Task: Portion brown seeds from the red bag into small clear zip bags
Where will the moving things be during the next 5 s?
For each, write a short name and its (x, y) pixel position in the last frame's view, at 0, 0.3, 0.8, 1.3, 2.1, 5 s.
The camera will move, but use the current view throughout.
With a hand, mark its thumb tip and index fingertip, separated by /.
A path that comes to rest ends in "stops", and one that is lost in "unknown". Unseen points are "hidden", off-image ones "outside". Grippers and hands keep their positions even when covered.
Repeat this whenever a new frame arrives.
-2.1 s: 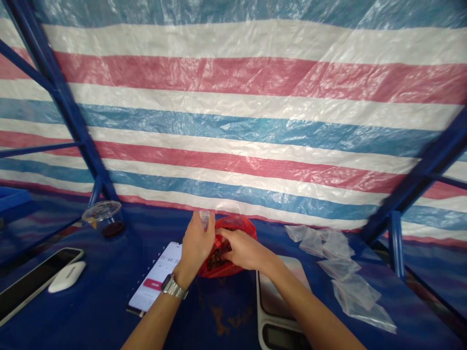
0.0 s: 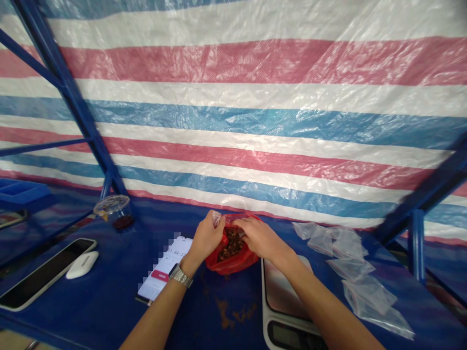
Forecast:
small clear zip bag: (217, 220) (213, 217) (207, 215) (210, 216) (228, 225) (210, 218)
small clear plastic scoop cup: hidden hidden hidden hidden (235, 219) (234, 239)
left hand: (224, 218)/(222, 222) (223, 212)/(221, 219) (219, 209)/(219, 218) (219, 211)/(218, 215) (240, 224)/(236, 215) (222, 218)/(217, 218)
right hand: (246, 236)/(231, 229) (242, 237)/(231, 232) (232, 249)/(222, 242) (232, 254)/(222, 250) (240, 221)/(225, 214) (235, 246)/(228, 239)

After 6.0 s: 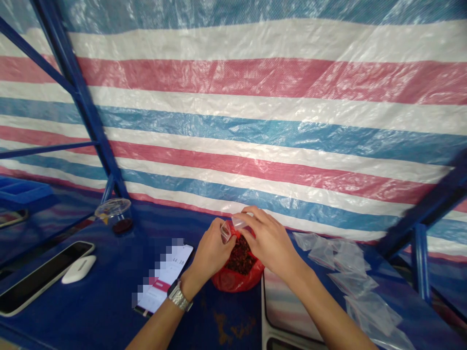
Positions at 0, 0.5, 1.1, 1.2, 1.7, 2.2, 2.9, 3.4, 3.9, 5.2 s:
small clear zip bag: (225, 232) (219, 236) (212, 231) (212, 229) (226, 233) (221, 229) (225, 240) (275, 243) (295, 290) (295, 290)
small clear plastic scoop cup: (239, 221) (238, 251) (233, 263) (232, 263) (237, 228) (236, 220) (236, 209) hidden hidden (242, 248)
left hand: (231, 234)/(228, 232) (219, 241)/(220, 238) (216, 234)/(214, 230) (216, 232)/(214, 228) (232, 232)/(231, 229) (231, 228)/(228, 228) (231, 224)/(229, 213) (246, 285)/(245, 250) (245, 264)/(245, 251) (230, 228)/(231, 230)
right hand: (246, 228)/(233, 218) (249, 258)/(238, 254) (244, 268)/(228, 266) (242, 267)/(227, 264) (240, 233)/(230, 223) (237, 228)/(231, 215) (239, 233)/(226, 223) (285, 232)/(281, 238) (301, 259)/(288, 260) unknown

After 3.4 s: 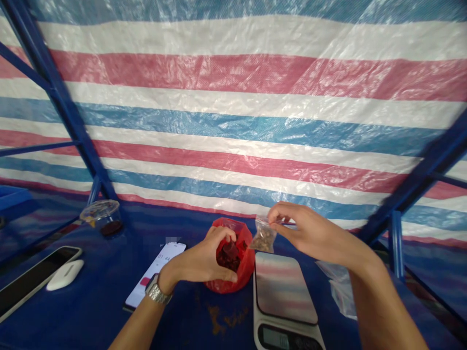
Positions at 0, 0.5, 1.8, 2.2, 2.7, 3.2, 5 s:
red plastic bag of seeds: (230, 257) (230, 257) (230, 250) (221, 248) stops
small clear zip bag: (263, 236) (283, 279) (283, 279) (282, 281) (245, 237) (240, 251) (257, 244)
left hand: (237, 278)/(236, 245) (237, 258)/(237, 246) (221, 225)/(223, 226) (238, 241)/(241, 242) (248, 245)/(251, 252) (246, 249)/(258, 266) (255, 255)/(256, 235)
right hand: (272, 225)/(269, 230) (288, 250)/(277, 251) unknown

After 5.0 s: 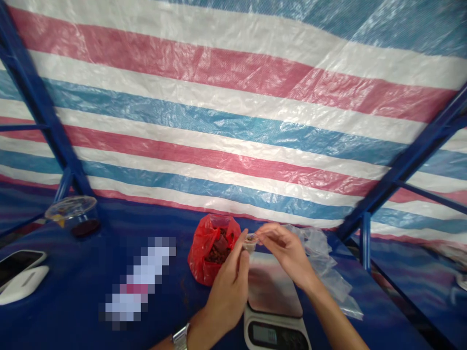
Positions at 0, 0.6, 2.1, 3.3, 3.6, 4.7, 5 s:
small clear zip bag: (250, 244) (270, 269) (270, 265) (263, 251) (259, 265) (254, 263) (255, 262)
left hand: (248, 255)/(248, 235) (248, 262)/(254, 249) (261, 344)/(276, 283) (255, 260)/(254, 246) (255, 254)/(256, 251) (252, 253)/(254, 255) (251, 255)/(250, 253)
right hand: (258, 236)/(258, 234) (272, 246)/(273, 248) (285, 238)/(283, 251) (276, 243)/(274, 248) (267, 248)/(262, 246) (262, 250)/(265, 236) (260, 250)/(261, 239)

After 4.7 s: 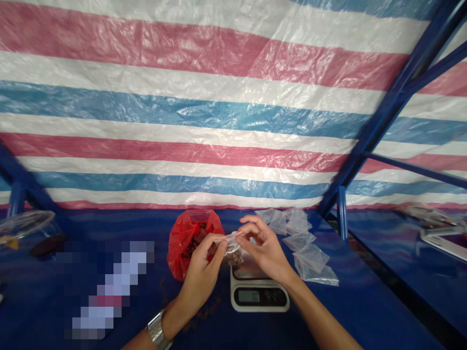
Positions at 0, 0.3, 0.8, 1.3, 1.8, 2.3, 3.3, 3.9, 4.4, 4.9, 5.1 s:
red plastic bag of seeds: (193, 243) (193, 243) (193, 243) (193, 243) (193, 243) (193, 243) (193, 243) (188, 251) (189, 250) (188, 246) (187, 246)
small clear zip bag: (233, 251) (233, 250) (233, 247) (248, 221) (240, 216) stops
small clear zip bag: (266, 216) (266, 216) (266, 216) (266, 216) (266, 216) (266, 219) (182, 221) (172, 217) (173, 220) (163, 215) (167, 217)
left hand: (228, 242)/(232, 243) (227, 244)/(228, 242) (229, 244)/(228, 250) (213, 236)/(219, 225) (218, 241)/(227, 239) (222, 248)/(233, 249) (192, 226)/(191, 216) (181, 230)/(175, 216) (173, 238)/(178, 218) (182, 226)/(176, 216) unknown
right hand: (236, 238)/(240, 223) (235, 237)/(237, 227) (233, 241)/(232, 230) (260, 214)/(264, 212) (268, 215)/(265, 208) (260, 220)/(256, 220) (212, 233)/(203, 232) (211, 236)/(209, 230) (210, 238)/(204, 235) (207, 241)/(204, 238) (200, 242)/(199, 242)

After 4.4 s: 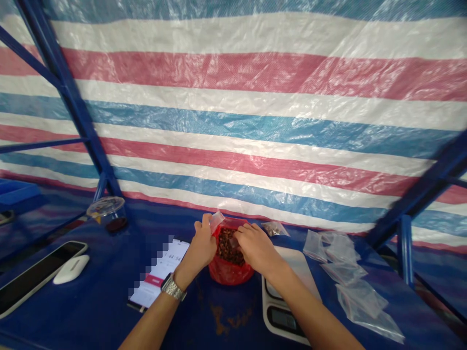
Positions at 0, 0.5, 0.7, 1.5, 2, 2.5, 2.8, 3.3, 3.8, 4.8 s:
small clear zip bag: (216, 221) (209, 215) (213, 218) (229, 227) (225, 231) (207, 216) (205, 225) (202, 259) (191, 217) (222, 231)
small clear plastic scoop cup: (238, 239) (238, 241) (234, 242) (242, 224) (232, 224) (237, 223) (238, 244) (233, 247) (229, 236) (228, 226)
left hand: (209, 238)/(214, 219) (218, 228)/(213, 217) unknown
right hand: (243, 245)/(236, 240) (240, 248)/(236, 244) (233, 247)/(232, 247) (246, 230)/(238, 223) (241, 229)/(224, 223) (242, 227)/(233, 220) (244, 249)/(237, 246) (235, 252)/(230, 250) (233, 243)/(226, 238) (237, 227)/(220, 221)

